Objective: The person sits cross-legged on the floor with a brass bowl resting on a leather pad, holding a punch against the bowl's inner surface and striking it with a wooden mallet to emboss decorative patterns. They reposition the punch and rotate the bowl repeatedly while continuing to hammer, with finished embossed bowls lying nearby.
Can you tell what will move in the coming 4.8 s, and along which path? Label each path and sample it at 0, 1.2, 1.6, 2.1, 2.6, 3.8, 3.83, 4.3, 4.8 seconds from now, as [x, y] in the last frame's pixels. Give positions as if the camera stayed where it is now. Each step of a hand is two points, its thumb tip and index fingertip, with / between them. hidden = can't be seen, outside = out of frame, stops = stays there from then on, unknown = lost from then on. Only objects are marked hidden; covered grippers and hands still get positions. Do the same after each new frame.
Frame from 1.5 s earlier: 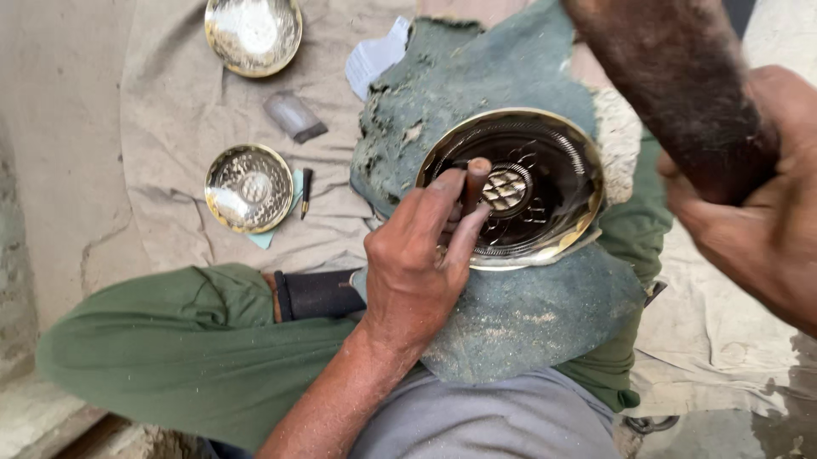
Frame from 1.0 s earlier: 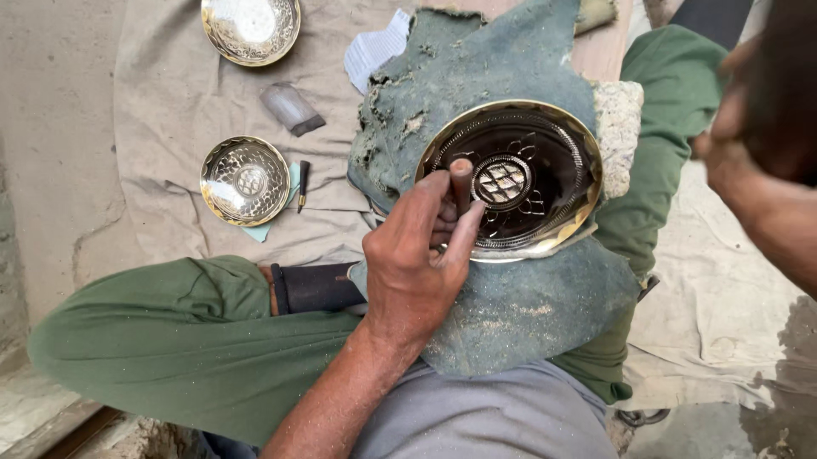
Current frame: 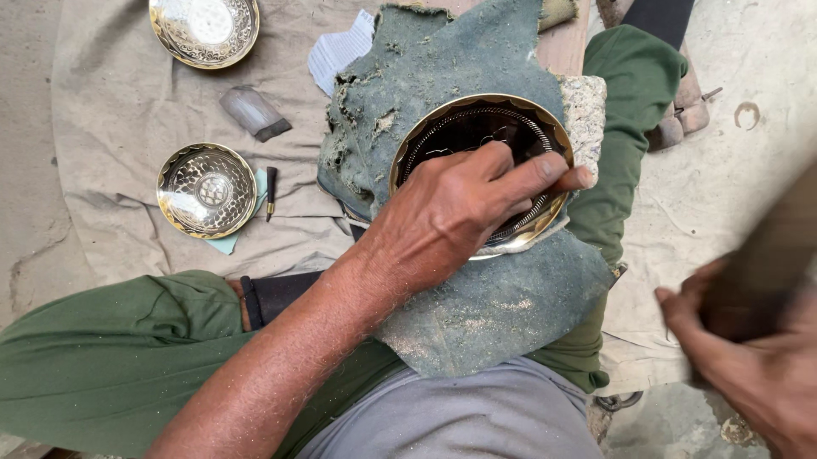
wooden mallet: [770, 261] [650, 176] [625, 156] [794, 139] [765, 234] [739, 341] [731, 344] [781, 167] [621, 125]
small metal punch: [562, 184] [513, 168] [463, 181] [529, 177] [567, 190] [578, 215] [577, 212] [541, 181] [466, 179]
large dark brass bowl: [483, 172] [484, 172] [486, 171] [484, 163] [486, 164] [499, 161] [497, 162] [491, 168] [490, 175]
left hand: [525, 188]/[574, 159] [503, 197]/[497, 150] [482, 192]/[461, 167] [517, 201]/[522, 156] [520, 190]/[574, 170] [568, 222]/[561, 204] [567, 218]/[563, 199] [509, 208]/[528, 165] [477, 203]/[458, 173]
right hand: [652, 307]/[680, 295] [670, 204]/[682, 152] [681, 177]/[682, 105] [678, 199]/[733, 120] [648, 312]/[685, 285] [639, 319]/[655, 320] [647, 312]/[662, 315] [686, 268]/[713, 215] [680, 189]/[672, 122]

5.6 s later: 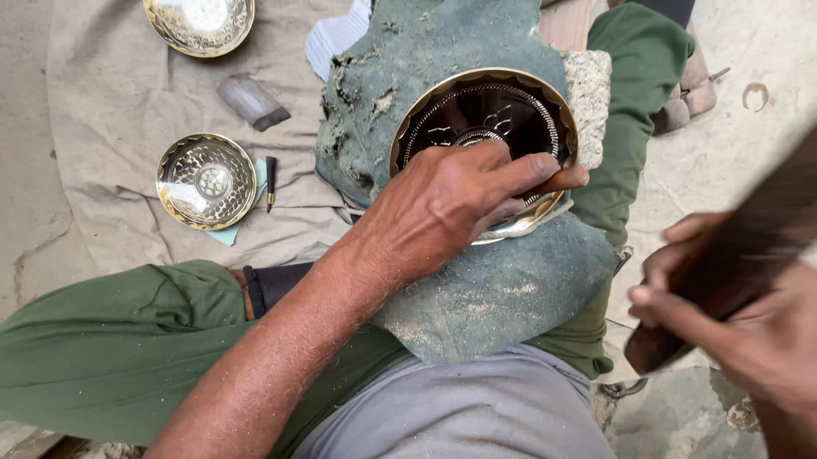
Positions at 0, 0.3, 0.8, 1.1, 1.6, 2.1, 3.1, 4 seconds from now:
wooden mallet: [740, 255] [747, 216] [690, 288] [661, 308] [681, 314] [639, 259] [609, 125] [721, 270]
small metal punch: [560, 181] [555, 169] [577, 220] [570, 241] [567, 240] [561, 196] [464, 163] [562, 200]
left hand: [523, 205]/[569, 159] [525, 198]/[568, 148] [560, 215]/[570, 207] [578, 255]/[539, 235] [579, 258]/[536, 234] [538, 196]/[557, 187] [477, 193]/[456, 157] [531, 203]/[566, 184]
right hand: [653, 298]/[681, 267] [652, 295]/[683, 271] [612, 330]/[633, 324] [612, 323]/[634, 326] [607, 324]/[635, 322] [625, 314]/[653, 294] [660, 180]/[662, 117] [637, 308]/[664, 279]

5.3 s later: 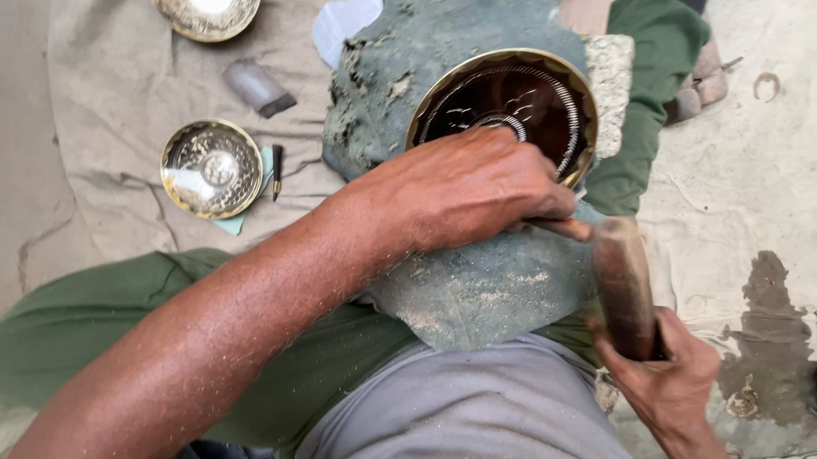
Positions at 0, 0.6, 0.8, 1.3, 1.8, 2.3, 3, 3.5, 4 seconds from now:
wooden mallet: [625, 291] [725, 234] [744, 152] [588, 143] [618, 142] [676, 246] [615, 277] [725, 158] [626, 172]
small metal punch: [562, 227] [461, 157] [437, 160] [437, 171] [471, 156] [556, 200] [557, 214] [523, 156] [488, 158]
large dark brass bowl: [502, 133] [502, 141] [496, 144] [489, 160] [492, 152] stops
left hand: [574, 240]/[526, 225] [481, 184]/[468, 141] [467, 178]/[439, 146] [463, 181]/[435, 153] [480, 186]/[460, 143] [527, 194]/[555, 180] [553, 218]/[549, 203] [493, 193]/[507, 142] [486, 189]/[480, 132]
right hand: [602, 327]/[626, 321] [650, 292]/[683, 260] [653, 256]/[690, 194] [664, 152]/[657, 90] [690, 191]/[704, 185] [603, 319]/[628, 292] [595, 323]/[615, 307] [641, 254]/[664, 254] [678, 236]/[697, 206]

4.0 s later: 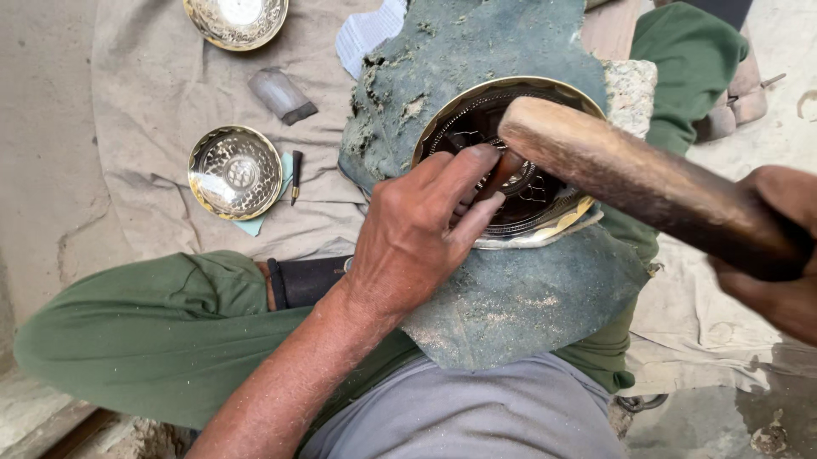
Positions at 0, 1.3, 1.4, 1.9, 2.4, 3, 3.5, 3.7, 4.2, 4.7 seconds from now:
wooden mallet: [651, 187] [668, 237] [769, 286] [709, 112] [653, 132] [736, 83] [801, 132] [761, 180] [728, 305] [699, 319]
small metal punch: [503, 172] [565, 187] [566, 171] [513, 157] [468, 162] [476, 156] [523, 157] [544, 173] [572, 208] [575, 224]
large dark brass bowl: [511, 163] [519, 158] [526, 156] [520, 158] [511, 162] [509, 158] [510, 156] [509, 158] [514, 157] [521, 155]
left hand: [499, 203]/[495, 147] [530, 184]/[560, 163] [522, 186]/[548, 158] [503, 190]/[507, 139] [485, 182]/[461, 147] [486, 181]/[466, 143] [508, 193]/[513, 139] [515, 202]/[540, 156] [544, 206]/[573, 192] [572, 233]/[565, 211]
right hand: [705, 256]/[727, 226] [648, 308]/[674, 304] [676, 287]/[696, 296] [703, 244]/[719, 219] [696, 225]/[709, 185] [689, 224]/[700, 186] [696, 255]/[713, 226] [673, 285]/[701, 260] [616, 336]/[642, 309] [606, 347]/[634, 330]

